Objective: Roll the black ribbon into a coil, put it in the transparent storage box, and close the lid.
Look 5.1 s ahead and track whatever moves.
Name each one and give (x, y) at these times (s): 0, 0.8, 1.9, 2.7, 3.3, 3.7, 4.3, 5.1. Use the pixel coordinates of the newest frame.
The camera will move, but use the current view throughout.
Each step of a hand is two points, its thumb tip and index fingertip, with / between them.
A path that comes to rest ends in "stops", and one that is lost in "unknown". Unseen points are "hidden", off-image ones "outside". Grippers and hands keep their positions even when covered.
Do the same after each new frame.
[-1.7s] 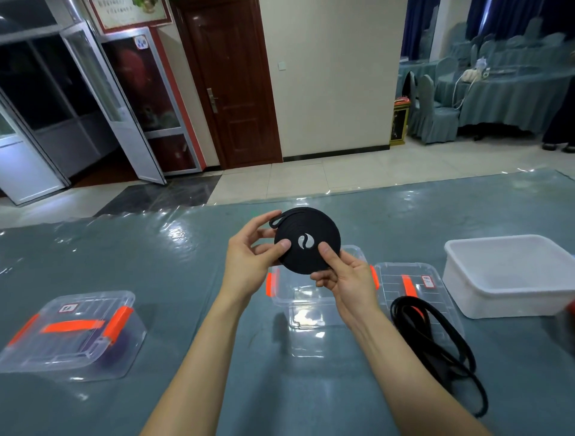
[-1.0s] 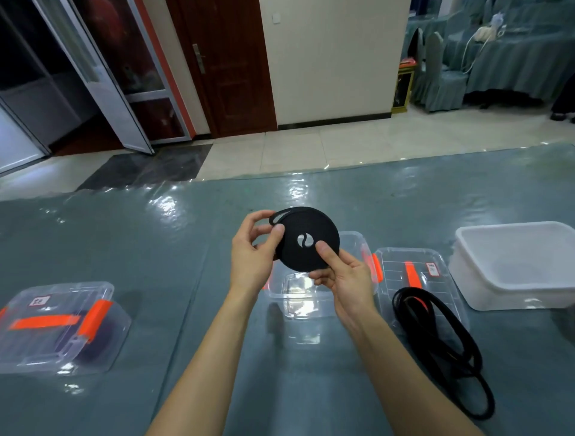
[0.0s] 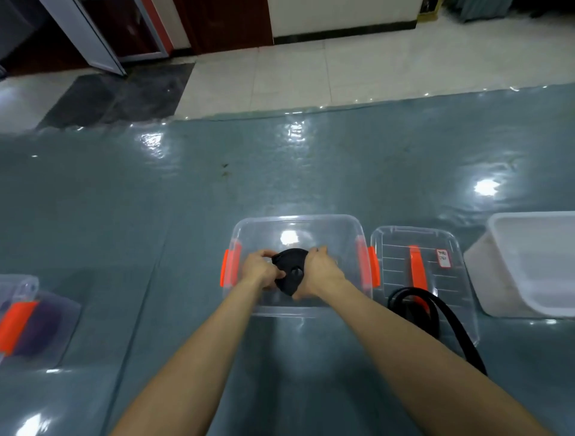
black ribbon: (429, 319) (429, 319) (409, 334) (225, 324) (233, 347) (245, 352) (180, 233) (252, 216)
left hand: (282, 277)/(277, 257) (284, 275)/(272, 257) (335, 349)/(334, 329) (122, 417)/(128, 365) (310, 407)/(298, 354) (351, 372)/(355, 344) (219, 353)/(215, 201) (232, 259)/(234, 134)
right hand: (292, 295)/(314, 258) (340, 243)/(338, 238) (427, 416)/(428, 403) (245, 374)/(230, 373) (407, 420)/(412, 382) (515, 403)/(517, 387) outside unknown

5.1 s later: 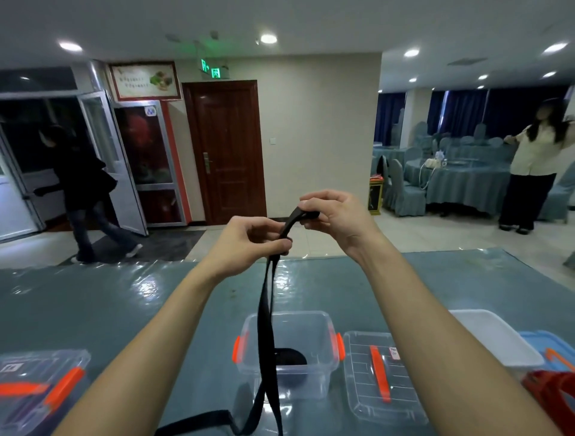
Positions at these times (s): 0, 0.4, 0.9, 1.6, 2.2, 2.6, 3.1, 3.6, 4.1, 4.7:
black ribbon: (270, 288) (261, 286) (289, 277) (310, 276) (303, 296) (308, 315) (311, 340) (313, 324) (305, 349) (303, 332)
left hand: (287, 245)/(287, 231) (290, 252)/(295, 238) (287, 269)/(296, 260) (307, 283)/(309, 267) (301, 303)/(300, 279) (304, 323)/(303, 297) (308, 346)/(302, 327) (307, 335)/(303, 304) (307, 362)/(307, 328) (301, 348)/(299, 323)
right hand: (300, 206)/(300, 203) (311, 225)/(310, 226) (314, 276)/(305, 260) (317, 281)/(325, 271) (310, 308)/(318, 285) (314, 327)/(318, 311) (316, 353)/(316, 329) (321, 335)/(325, 319) (304, 363)/(305, 340) (307, 348)/(313, 327)

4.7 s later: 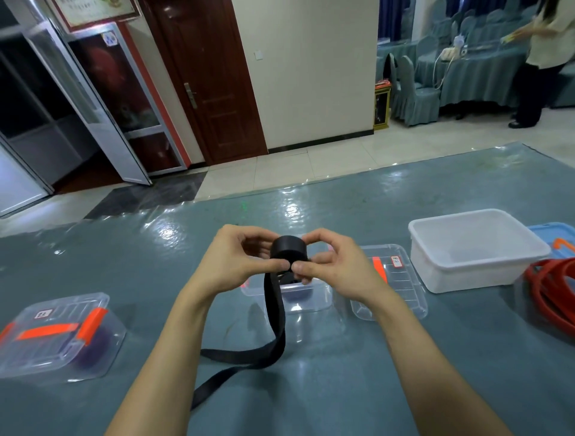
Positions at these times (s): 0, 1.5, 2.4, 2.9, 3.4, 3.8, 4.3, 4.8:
black ribbon: (288, 252) (274, 252) (269, 255) (275, 194) (254, 175) (225, 94) (210, 68) (267, 281)
left hand: (287, 267)/(283, 244) (268, 269)/(265, 249) (268, 271)/(269, 252) (263, 216)/(256, 186) (249, 193)/(248, 168) (213, 103)/(214, 80) (194, 74)/(196, 53) (267, 294)/(266, 273)
right hand: (293, 266)/(299, 246) (276, 264)/(280, 246) (271, 268)/(280, 252) (280, 201)/(279, 191) (250, 190)/(261, 144) (227, 101)/(235, 84) (213, 62)/(217, 54) (274, 300)/(272, 267)

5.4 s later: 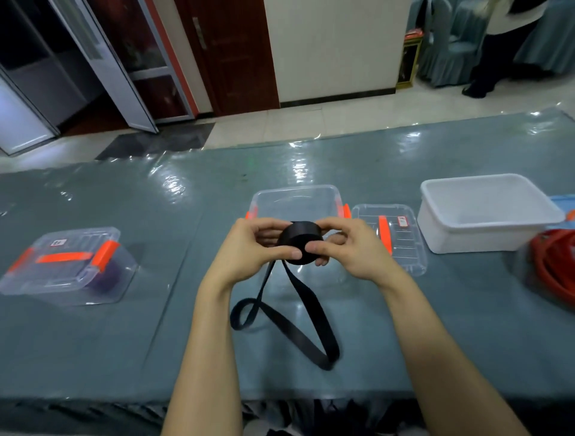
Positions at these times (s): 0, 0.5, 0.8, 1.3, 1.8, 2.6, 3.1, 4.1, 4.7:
black ribbon: (300, 243) (350, 244) (361, 258) (372, 229) (345, 229) (361, 256) (362, 228) (376, 243) (363, 219)
left hand: (297, 258)/(292, 230) (351, 262)/(347, 230) (358, 271)/(352, 250) (364, 251)/(365, 219) (338, 242)/(343, 222) (359, 268)/(355, 247) (351, 245)/(347, 228) (363, 254)/(361, 235) (310, 286)/(326, 259)
right hand: (309, 245)/(308, 232) (355, 257)/(357, 238) (366, 277)/(365, 244) (376, 241)/(373, 223) (346, 242)/(350, 226) (358, 271)/(359, 251) (364, 242)/(361, 219) (382, 252)/(371, 234) (358, 237)/(381, 192)

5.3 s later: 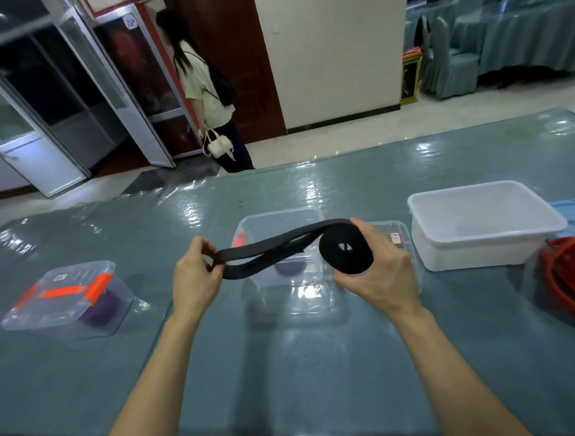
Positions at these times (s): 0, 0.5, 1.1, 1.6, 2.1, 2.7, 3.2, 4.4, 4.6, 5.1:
black ribbon: (341, 246) (284, 254) (286, 272) (299, 267) (286, 282) (309, 237) (313, 230) (292, 236) (277, 222) (272, 220)
left hand: (219, 265)/(213, 256) (265, 257)/(265, 226) (280, 278)/(284, 255) (282, 276)/(287, 248) (283, 288)/(288, 265) (279, 236)/(268, 233) (281, 224)/(279, 230) (279, 229)/(279, 219) (264, 221)/(265, 206) (269, 222)/(266, 212)
right hand: (339, 266)/(351, 219) (296, 270)/(284, 220) (285, 291)/(292, 239) (299, 275)/(305, 257) (286, 304)/(288, 263) (312, 243)/(313, 238) (317, 236)/(314, 235) (296, 237)/(296, 242) (281, 221)/(282, 228) (271, 246)/(286, 222)

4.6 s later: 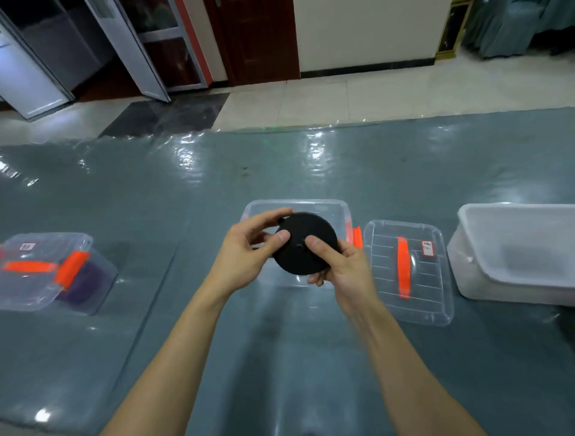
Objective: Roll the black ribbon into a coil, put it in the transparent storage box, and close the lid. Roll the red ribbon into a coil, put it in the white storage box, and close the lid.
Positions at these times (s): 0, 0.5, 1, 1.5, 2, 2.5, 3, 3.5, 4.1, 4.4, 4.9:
black ribbon: (305, 243) (289, 218) (295, 244) (297, 246) (304, 246) (297, 248) stops
clear lid with orange handle: (404, 269) (404, 269) (404, 269) (404, 269) (405, 268) (417, 285) (323, 194) (295, 234) (293, 235) stops
left hand: (284, 233)/(288, 212) (284, 218)/(281, 203) (297, 246)/(293, 236) (294, 249)/(285, 242) (301, 244)/(299, 246) (326, 206)/(323, 214) (269, 181)/(262, 174) (243, 243)/(239, 236) (242, 245)/(236, 236) (241, 248)/(240, 238) (244, 253)/(238, 244)
right hand: (309, 239)/(306, 243) (284, 249)/(306, 220) (298, 270)/(316, 238) (299, 258)/(317, 242) (400, 271)/(415, 276) (412, 283)/(423, 304) (370, 213)/(405, 205) (350, 240)/(354, 240) (347, 241)/(356, 225) (350, 243)/(351, 224) (346, 247)/(353, 233)

